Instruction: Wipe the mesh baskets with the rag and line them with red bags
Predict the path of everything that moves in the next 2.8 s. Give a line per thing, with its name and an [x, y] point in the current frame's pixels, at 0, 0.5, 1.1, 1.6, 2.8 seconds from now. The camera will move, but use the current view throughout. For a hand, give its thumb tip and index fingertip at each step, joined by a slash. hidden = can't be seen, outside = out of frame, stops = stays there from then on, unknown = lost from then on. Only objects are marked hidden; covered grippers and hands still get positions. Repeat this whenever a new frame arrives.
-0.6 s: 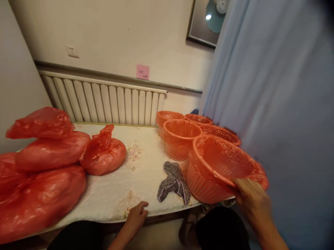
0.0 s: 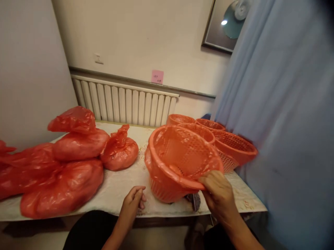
orange mesh basket: [178, 167] [156, 168] [156, 169] [157, 169] [154, 171]
red plastic liner bag: [183, 156] [157, 159] [156, 161] [157, 159] [157, 158]
left hand: [144, 188]/[146, 189] [127, 177]/[132, 177] [133, 177]/[134, 172] [140, 168]/[137, 168] [132, 154]/[136, 150]
right hand: [201, 183]/[197, 184] [168, 178]/[164, 181] [167, 180]/[163, 179] [156, 191]/[159, 176] [171, 166]/[172, 162]

